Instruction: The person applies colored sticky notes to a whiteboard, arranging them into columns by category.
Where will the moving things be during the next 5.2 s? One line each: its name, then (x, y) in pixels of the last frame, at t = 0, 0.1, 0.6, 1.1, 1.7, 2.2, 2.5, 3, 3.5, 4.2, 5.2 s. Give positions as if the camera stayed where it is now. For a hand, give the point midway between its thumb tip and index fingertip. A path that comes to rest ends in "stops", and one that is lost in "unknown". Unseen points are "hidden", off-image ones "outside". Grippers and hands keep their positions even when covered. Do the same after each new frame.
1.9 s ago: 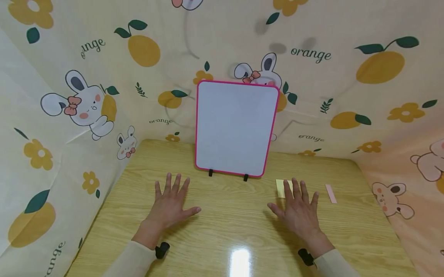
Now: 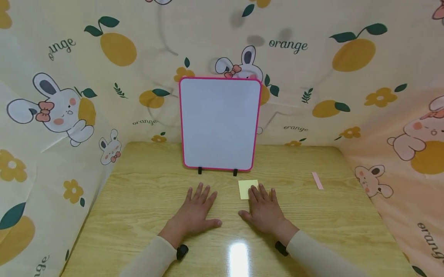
yellow sticky note pad: (248, 189) (241, 191) (221, 194) (219, 194) (219, 193) (219, 193) (219, 193) (218, 195) stops
right hand: (249, 200) (242, 201) (224, 204) (227, 204) (227, 200) (227, 199) (226, 198) (228, 197) (231, 194) (230, 193) (232, 190)

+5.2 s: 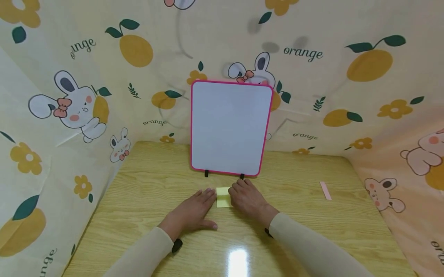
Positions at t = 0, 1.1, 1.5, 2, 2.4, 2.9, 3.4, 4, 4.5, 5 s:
yellow sticky note: (224, 192) (225, 189) (225, 184) (226, 181) (227, 177) (227, 139) (215, 113) (213, 110) (213, 112) (214, 114)
left hand: (221, 210) (226, 218) (226, 218) unknown
right hand: (239, 195) (239, 189) (239, 183) (239, 177) (241, 172) (241, 143) (228, 118) (224, 115) (224, 118) (226, 121)

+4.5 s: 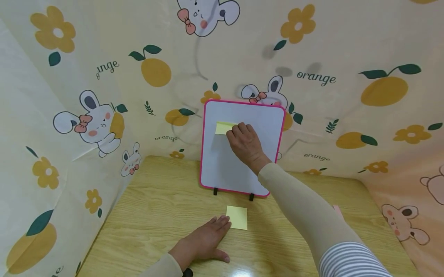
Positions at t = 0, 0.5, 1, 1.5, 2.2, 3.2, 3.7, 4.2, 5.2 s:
left hand: (235, 241) (235, 241) (235, 241) (235, 241) (222, 185) (231, 142) (222, 139) stops

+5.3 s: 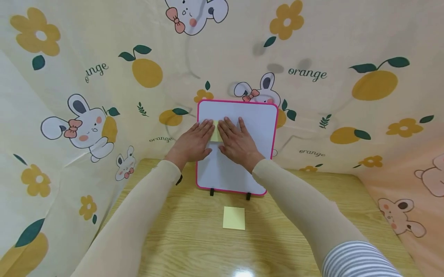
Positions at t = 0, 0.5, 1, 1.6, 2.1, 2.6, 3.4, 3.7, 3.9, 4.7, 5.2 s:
left hand: (216, 138) (217, 140) (217, 149) (217, 155) (213, 166) (221, 200) (230, 227) (231, 230) (230, 233) unknown

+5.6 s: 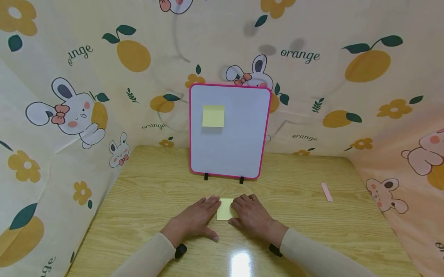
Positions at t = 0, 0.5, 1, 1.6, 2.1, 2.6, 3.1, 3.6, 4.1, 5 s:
yellow sticky note: hidden (226, 206) (225, 205) (224, 203) (224, 201) (225, 199) (224, 195) (225, 191) (227, 169) (211, 140)
right hand: (235, 215) (238, 214) (241, 210) (241, 208) (240, 207) (239, 203) (239, 192) (240, 187) (239, 175) (223, 144)

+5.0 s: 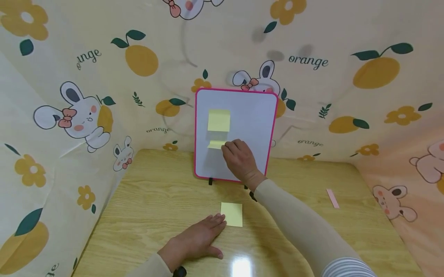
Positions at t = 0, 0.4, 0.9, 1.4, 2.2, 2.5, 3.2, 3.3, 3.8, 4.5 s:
right hand: (229, 149) (226, 147) (226, 152) (224, 160) (222, 153) (227, 153) (229, 153) (229, 153) (228, 155) (220, 156)

